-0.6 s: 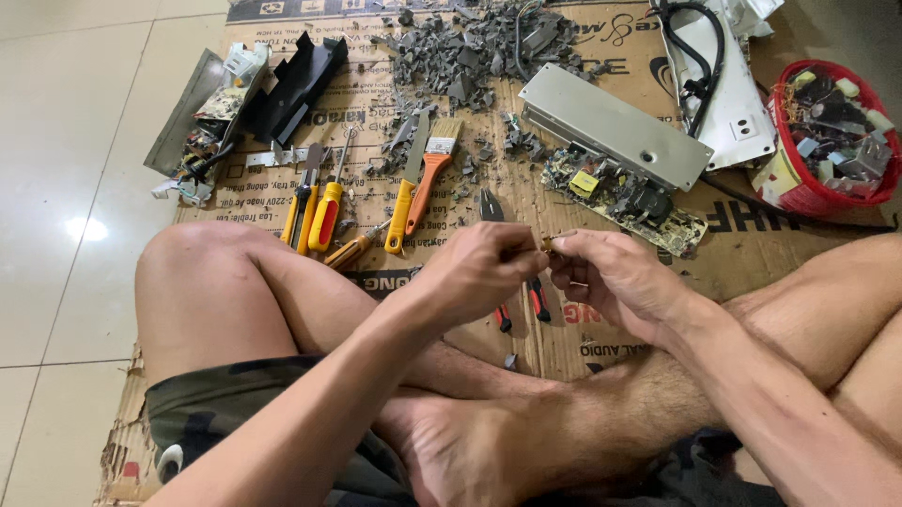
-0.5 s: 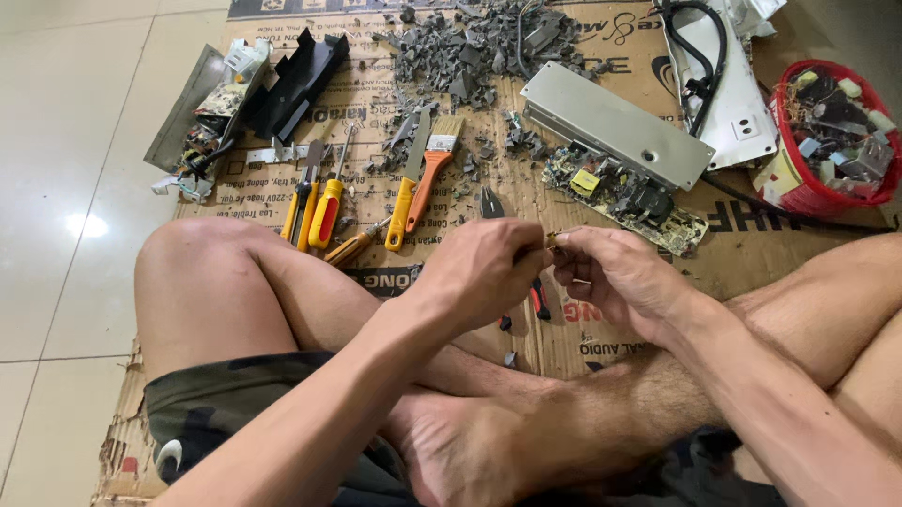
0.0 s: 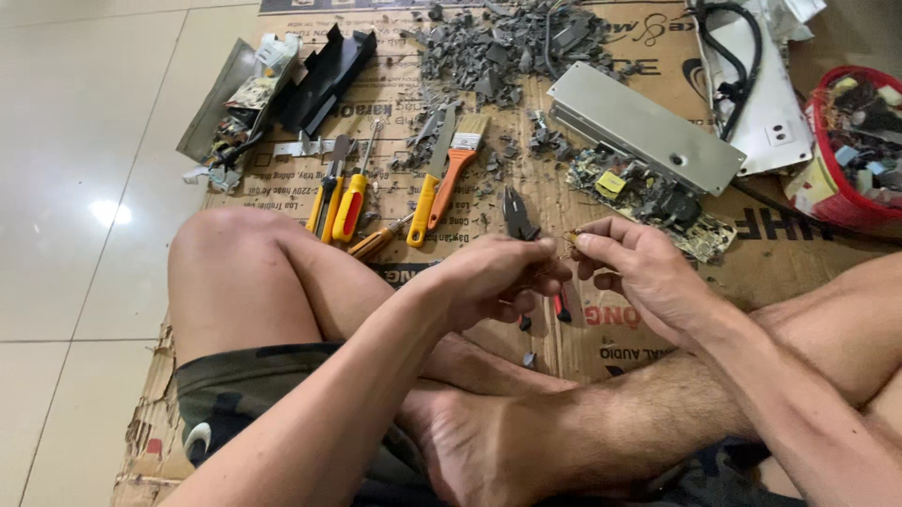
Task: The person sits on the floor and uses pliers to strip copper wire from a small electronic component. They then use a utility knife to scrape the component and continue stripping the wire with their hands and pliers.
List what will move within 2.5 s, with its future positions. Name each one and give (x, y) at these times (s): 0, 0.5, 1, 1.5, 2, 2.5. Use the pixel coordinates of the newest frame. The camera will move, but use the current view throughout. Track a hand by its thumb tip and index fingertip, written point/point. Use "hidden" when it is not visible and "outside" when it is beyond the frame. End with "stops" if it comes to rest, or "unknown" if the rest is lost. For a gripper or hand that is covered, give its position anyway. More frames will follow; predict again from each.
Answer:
left hand: (552, 243)/(563, 277) (569, 253)/(571, 279) (562, 268)/(553, 296) (561, 272)/(527, 239) (351, 122)/(336, 117) (563, 259)/(554, 287)
right hand: (575, 242)/(568, 240) (576, 243)/(569, 246) (575, 257)/(566, 268) (577, 257)/(569, 260) (588, 247)/(582, 256) (586, 249)/(577, 256)

